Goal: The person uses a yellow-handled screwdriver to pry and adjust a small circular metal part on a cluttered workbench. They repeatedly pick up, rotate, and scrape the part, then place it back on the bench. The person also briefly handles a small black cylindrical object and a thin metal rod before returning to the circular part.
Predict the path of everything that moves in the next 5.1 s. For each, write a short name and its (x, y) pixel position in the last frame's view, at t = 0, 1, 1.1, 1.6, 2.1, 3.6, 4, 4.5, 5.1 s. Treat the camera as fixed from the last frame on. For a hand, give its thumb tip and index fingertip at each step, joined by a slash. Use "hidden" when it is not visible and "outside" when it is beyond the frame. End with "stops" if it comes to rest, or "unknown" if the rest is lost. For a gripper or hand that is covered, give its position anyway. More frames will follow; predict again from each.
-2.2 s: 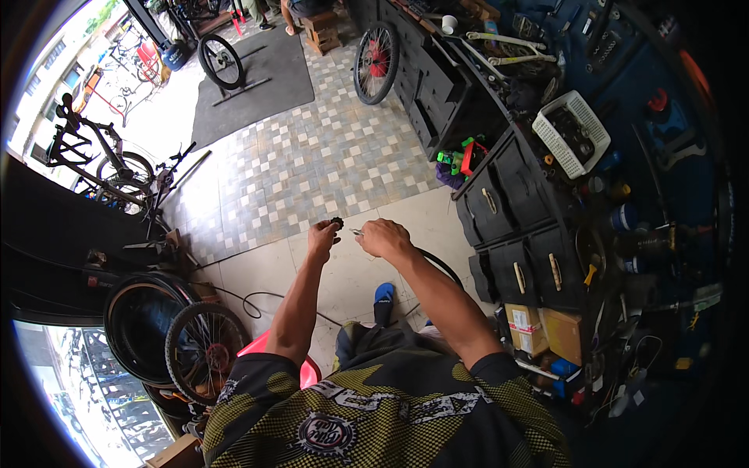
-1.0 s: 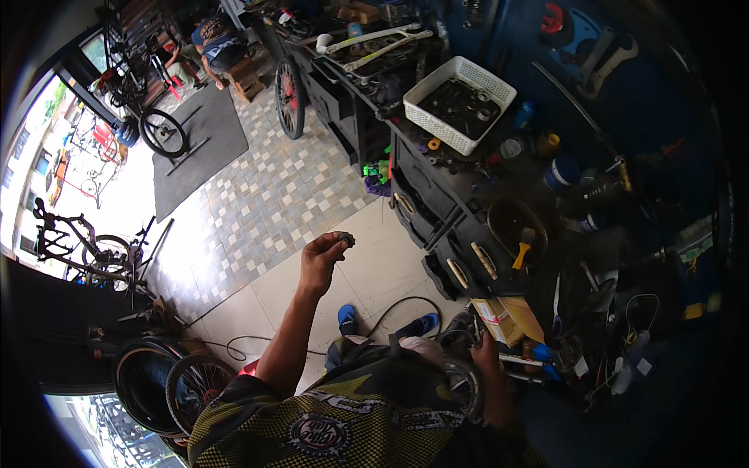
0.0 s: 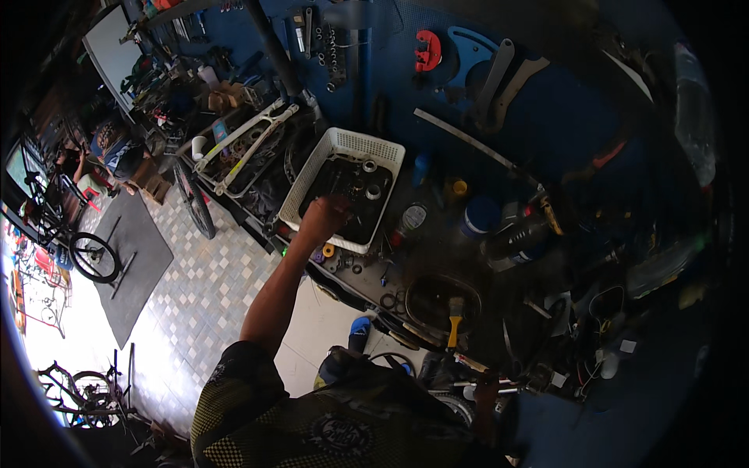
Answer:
yellow-handled brush: (454, 324) (454, 322) (460, 322) (473, 322) (475, 304) (468, 320) (472, 319) (478, 312) (478, 314)
left hand: (347, 217)/(348, 207) (421, 293)/(424, 286) (422, 301)/(427, 293) (427, 299)/(430, 291) (430, 298)/(430, 282) (434, 299)/(436, 292) (432, 297)/(435, 288) (434, 300)/(436, 280) (435, 300)/(440, 278)
right hand: (482, 372)/(485, 372) (445, 346)/(463, 334) (450, 347)/(465, 334) (462, 339)/(469, 326) (459, 296)/(457, 304) (452, 314)/(460, 312) (458, 311)/(463, 314) (461, 303)/(459, 308) (460, 304)/(464, 307)

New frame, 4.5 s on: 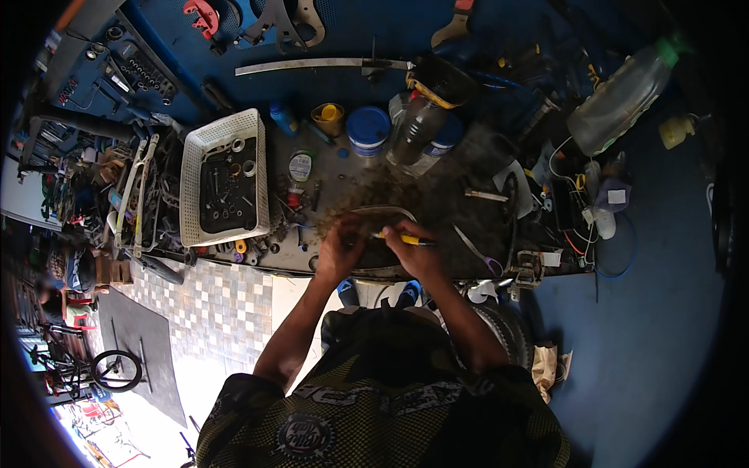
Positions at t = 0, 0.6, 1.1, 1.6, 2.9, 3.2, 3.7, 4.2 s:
yellow-handled brush: (404, 238) (403, 241) (415, 237) (430, 249) (458, 227) (453, 231) (436, 236) (405, 253)
left hand: (363, 239)/(354, 219) (365, 238)/(356, 215) (364, 233)/(360, 216) (367, 242)/(372, 233) (402, 247)/(405, 229) (388, 245)/(392, 224) (350, 256)/(358, 238) (355, 238)/(354, 228)
right hand: (386, 232)/(390, 237) (385, 235)/(392, 235) (403, 234)/(411, 234) (417, 244)/(424, 244) (450, 215)/(452, 213) (445, 221)/(446, 220) (426, 226)/(428, 225) (394, 254)/(402, 246)

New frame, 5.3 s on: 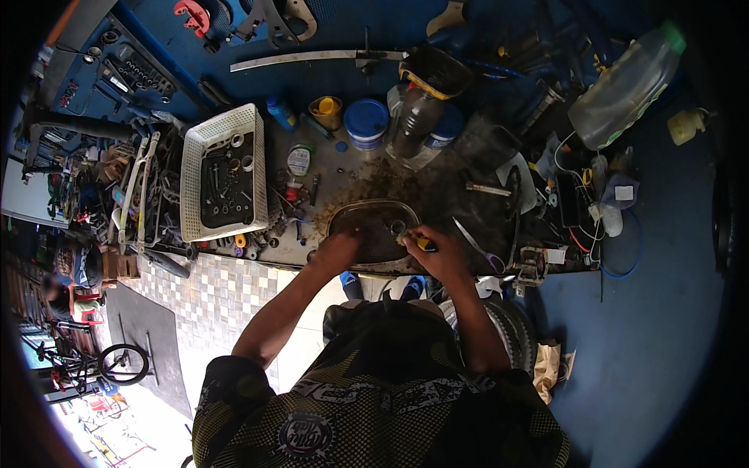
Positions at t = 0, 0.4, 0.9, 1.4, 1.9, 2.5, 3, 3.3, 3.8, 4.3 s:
yellow-handled brush: (418, 242) (413, 244) (392, 223) (392, 241) (404, 243) (407, 225) (414, 235) (399, 235) (406, 216) (451, 239)
small dark circular metal part: (357, 233) (355, 229) (353, 220) (353, 217) (354, 222) (364, 222) (347, 231) (358, 224) (360, 216) hidden
left hand: (353, 247)/(362, 235) (353, 237)/(352, 230) (352, 221)/(356, 211) (348, 214)/(352, 204) (349, 217)/(352, 207) (364, 225)/(363, 210) (353, 229)/(357, 221) (347, 226)/(351, 216) (355, 224)/(354, 210) (393, 235)/(393, 222)
right hand: (406, 241)/(415, 236) (400, 247)/(408, 238) (377, 223)/(381, 224) (374, 232)/(378, 227) (392, 242)/(396, 235) (392, 214)/(394, 220) (398, 236)/(406, 233) (380, 236)/(380, 230) (384, 208)/(388, 216) (442, 232)/(441, 237)

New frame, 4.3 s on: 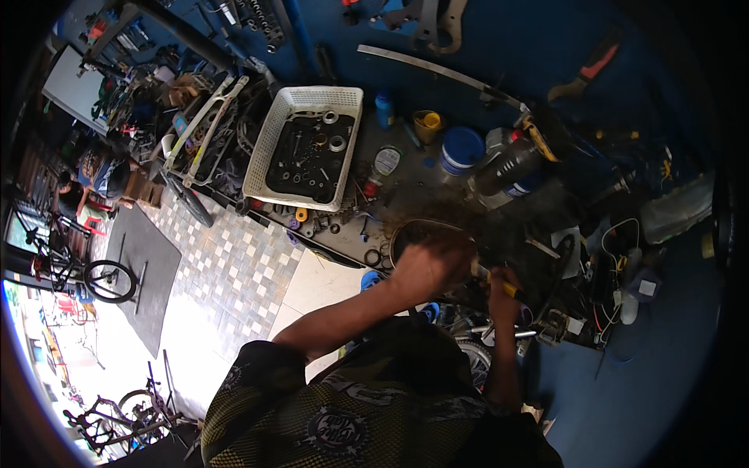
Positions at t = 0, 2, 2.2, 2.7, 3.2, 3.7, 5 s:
yellow-handled brush: (497, 281) (457, 273) (464, 268) (463, 271) (465, 271) (465, 279) (464, 264)
left hand: (463, 261)/(467, 249) (419, 254)/(423, 251) (424, 255)/(426, 254) (424, 244)/(425, 245) (427, 245)/(429, 245) (425, 251)/(426, 239) (422, 247)/(417, 238)
right hand: (492, 272)/(488, 276) (455, 261)/(452, 264) (450, 259)/(450, 264) (454, 261)/(455, 259) (456, 261)/(459, 258) (457, 271)/(461, 268) (453, 258)/(454, 255)

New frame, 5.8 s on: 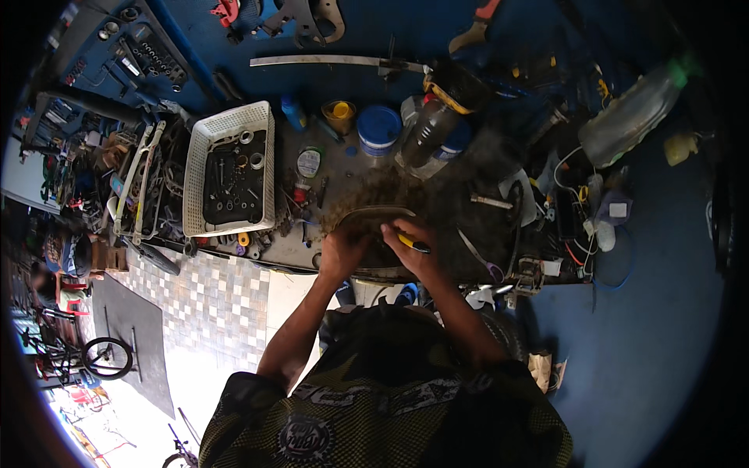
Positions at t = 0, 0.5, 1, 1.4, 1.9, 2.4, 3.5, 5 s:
yellow-handled brush: (403, 239) (407, 240) (404, 261) (412, 246) (410, 243) (407, 258) (408, 255) (393, 255)
small dark circular metal part: (369, 235) (367, 236) (363, 233) (370, 237) (366, 233) (367, 233) (364, 232) (305, 216)
left hand: (366, 237)/(360, 232) (369, 241)/(360, 233) (368, 240)/(362, 229) (370, 241)/(366, 229) (369, 239)/(361, 228) (370, 239)/(367, 224) (369, 243)/(364, 230) (323, 221)/(310, 204)
right hand: (382, 229)/(389, 231) (385, 236)/(392, 240) (396, 261)/(401, 252) (392, 241)/(398, 242) (393, 233)/(399, 241) (398, 253)/(407, 251) (397, 248)/(406, 247) (447, 317)/(446, 310)

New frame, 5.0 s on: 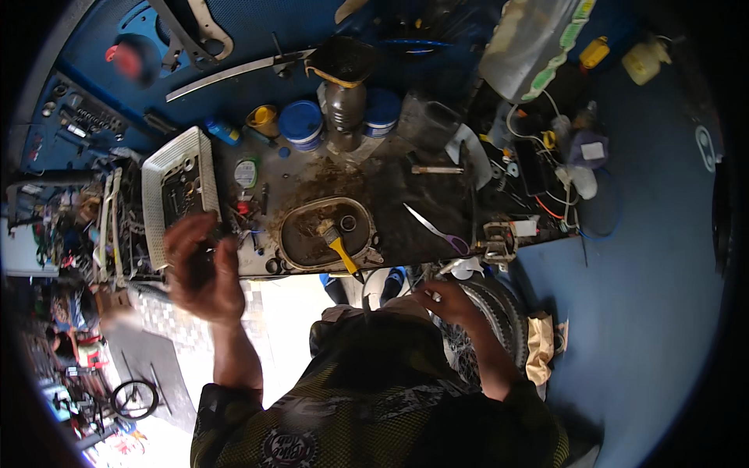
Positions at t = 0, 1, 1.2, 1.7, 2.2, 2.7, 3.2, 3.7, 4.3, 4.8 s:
metal air blow gun with black hose: (431, 295) (381, 274) (300, 354) (278, 394) (280, 382) (335, 325) (464, 261) hidden hidden hidden
yellow-handled brush: (338, 247) (338, 247) (338, 247) (338, 247) (338, 247) (338, 247) (338, 247) (338, 247) (341, 246) (345, 229)
small dark circular metal part: (215, 235) (267, 347) (274, 365) (272, 380) (274, 374) (285, 341) (210, 289) (183, 234) hidden hidden
left hand: (234, 235)/(217, 223) (260, 346)/(266, 342) (266, 364)/(271, 360) (267, 380)/(270, 379) (274, 373)/(271, 371) (279, 336)/(278, 334) (208, 291)/(203, 287) (180, 238)/(177, 233) (309, 247)/(307, 223) (345, 245)/(328, 210)
right hand: (419, 298)/(417, 291) (374, 295)/(385, 275) (306, 363)/(312, 346) (281, 398)/(289, 389) (280, 385)/(289, 374) (346, 334)/(343, 322) (451, 269)/(452, 268) (436, 304)/(449, 292) (358, 272)/(371, 243) (376, 241)/(380, 225)

